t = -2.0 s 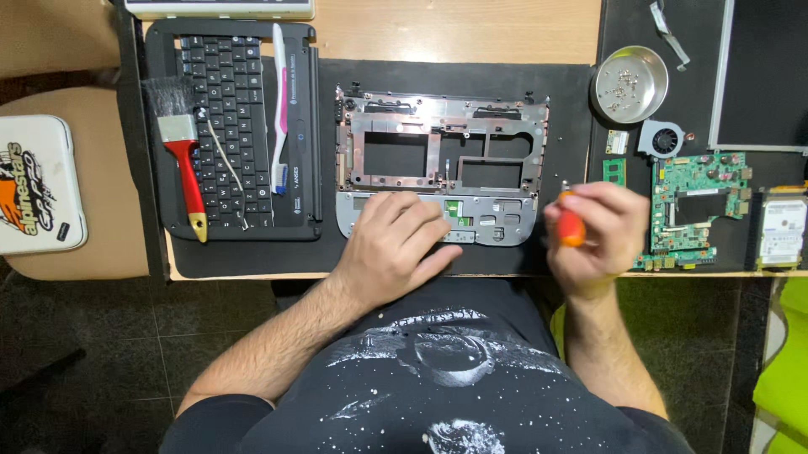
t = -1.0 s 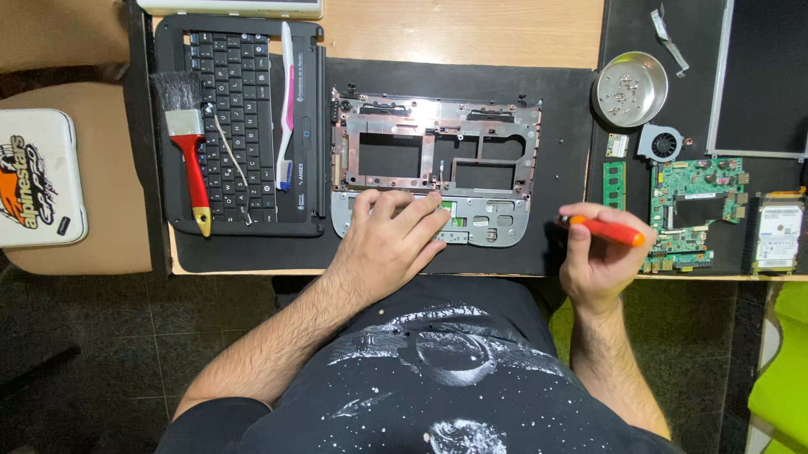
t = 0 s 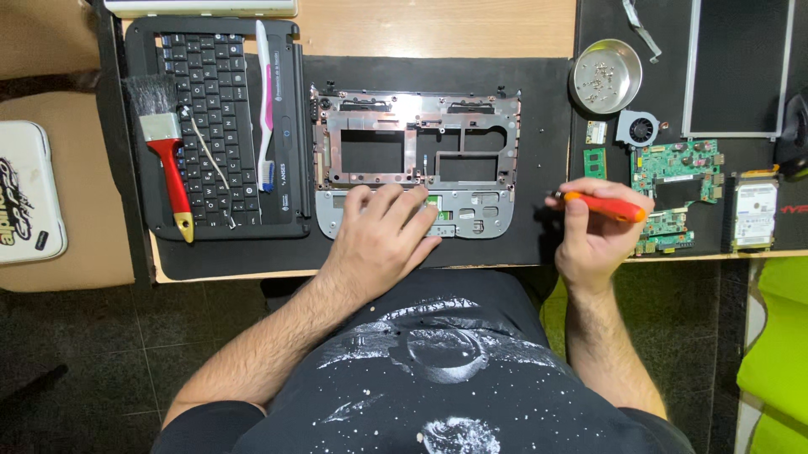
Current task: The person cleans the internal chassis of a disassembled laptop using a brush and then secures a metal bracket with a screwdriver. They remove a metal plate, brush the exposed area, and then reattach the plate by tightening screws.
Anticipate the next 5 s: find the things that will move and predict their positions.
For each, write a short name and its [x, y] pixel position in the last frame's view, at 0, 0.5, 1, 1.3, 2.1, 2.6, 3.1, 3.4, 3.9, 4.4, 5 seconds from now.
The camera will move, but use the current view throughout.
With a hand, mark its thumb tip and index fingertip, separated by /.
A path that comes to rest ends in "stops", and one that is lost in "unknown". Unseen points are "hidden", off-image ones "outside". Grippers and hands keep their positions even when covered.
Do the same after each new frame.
red and orange screwdriver: [597, 204] [588, 177] [592, 184] [571, 190] [560, 183] [558, 180] [558, 178] [559, 177] [558, 176] [561, 180] [549, 197]
tiny screw: [539, 165] [539, 165] [533, 177] [510, 202] [504, 198] [504, 200] [504, 199] [505, 199] [504, 199] [504, 198] hidden
left hand: [439, 236]/[434, 208] [486, 234]/[492, 215] [489, 235]/[484, 224] [485, 239]/[487, 220] [489, 237]/[482, 223] stops
right hand: [571, 196]/[599, 190] [569, 166]/[591, 167] [570, 173]/[592, 171] [550, 187]/[570, 180] [537, 190]/[566, 164] [532, 187]/[583, 146] [532, 184]/[580, 146] [532, 183]/[579, 145] [532, 181]/[579, 145] [529, 184]/[580, 150] [518, 197]/[577, 172]

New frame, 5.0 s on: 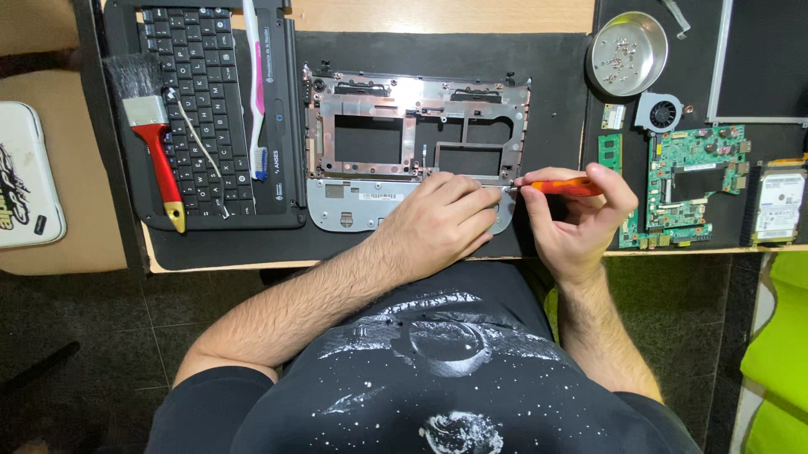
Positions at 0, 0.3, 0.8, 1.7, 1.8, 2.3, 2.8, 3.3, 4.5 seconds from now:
red and orange screwdriver: [559, 188] [549, 191] [544, 191] [540, 189] [538, 192] [548, 194] [541, 193] stops
right hand: [525, 188]/[591, 162] [526, 194]/[581, 169] [519, 200]/[566, 170] [518, 196]/[564, 174] [517, 196]/[561, 180] [532, 197]/[580, 183] [521, 199]/[565, 186] [513, 192]/[548, 182] [515, 193]/[555, 179]

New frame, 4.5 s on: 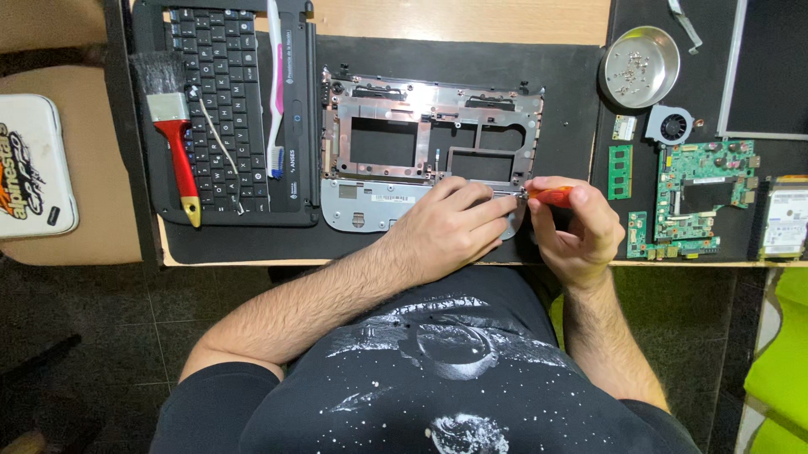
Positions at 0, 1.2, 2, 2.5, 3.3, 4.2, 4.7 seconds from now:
right hand: [527, 198]/[569, 186] [534, 199]/[581, 193] [542, 203]/[582, 206] [545, 203]/[587, 206] [545, 206]/[586, 208] [533, 203]/[575, 196] [536, 200]/[581, 197]

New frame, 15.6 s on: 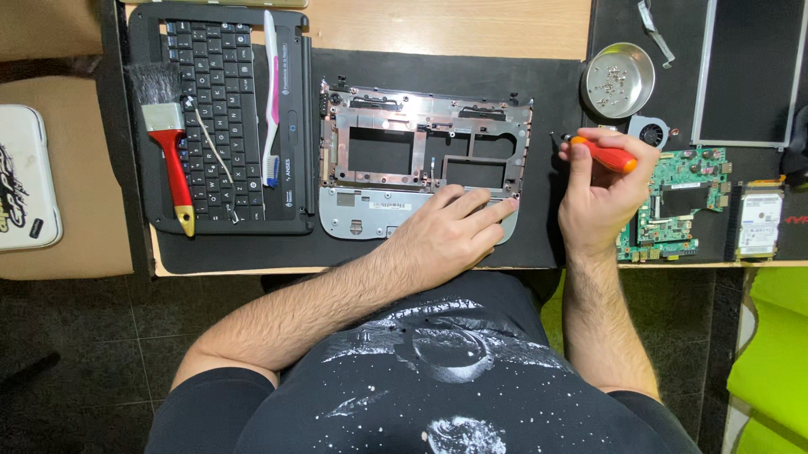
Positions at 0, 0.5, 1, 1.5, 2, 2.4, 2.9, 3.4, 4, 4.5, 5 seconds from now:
red and orange screwdriver: [598, 153] [598, 154] [604, 160] [470, 182] [458, 192] [456, 194] [460, 197] [461, 196] [460, 198] [456, 201] [455, 194]
silver laptop chassis: [424, 165] [428, 165] [444, 163] stops
tiny screw: [552, 134] [550, 131] [538, 155] [401, 210] [392, 210] stops
left hand: [494, 224]/[488, 234] [494, 222]/[490, 233] [461, 255]/[459, 247] [404, 214]/[396, 198] [396, 211]/[394, 204] [396, 208]/[398, 210] [392, 207]/[393, 212] [394, 207]/[398, 209] [396, 206]/[396, 207] [399, 206]/[399, 208] [396, 213]/[389, 201]
right hand: [583, 141]/[605, 142] [581, 141]/[602, 142] [594, 148]/[635, 142] [451, 186]/[497, 144] [438, 196]/[484, 158] [435, 199]/[479, 166] [437, 202]/[490, 155] [439, 201]/[490, 158] [435, 203]/[487, 163] [432, 211]/[486, 182] [432, 206]/[495, 156]

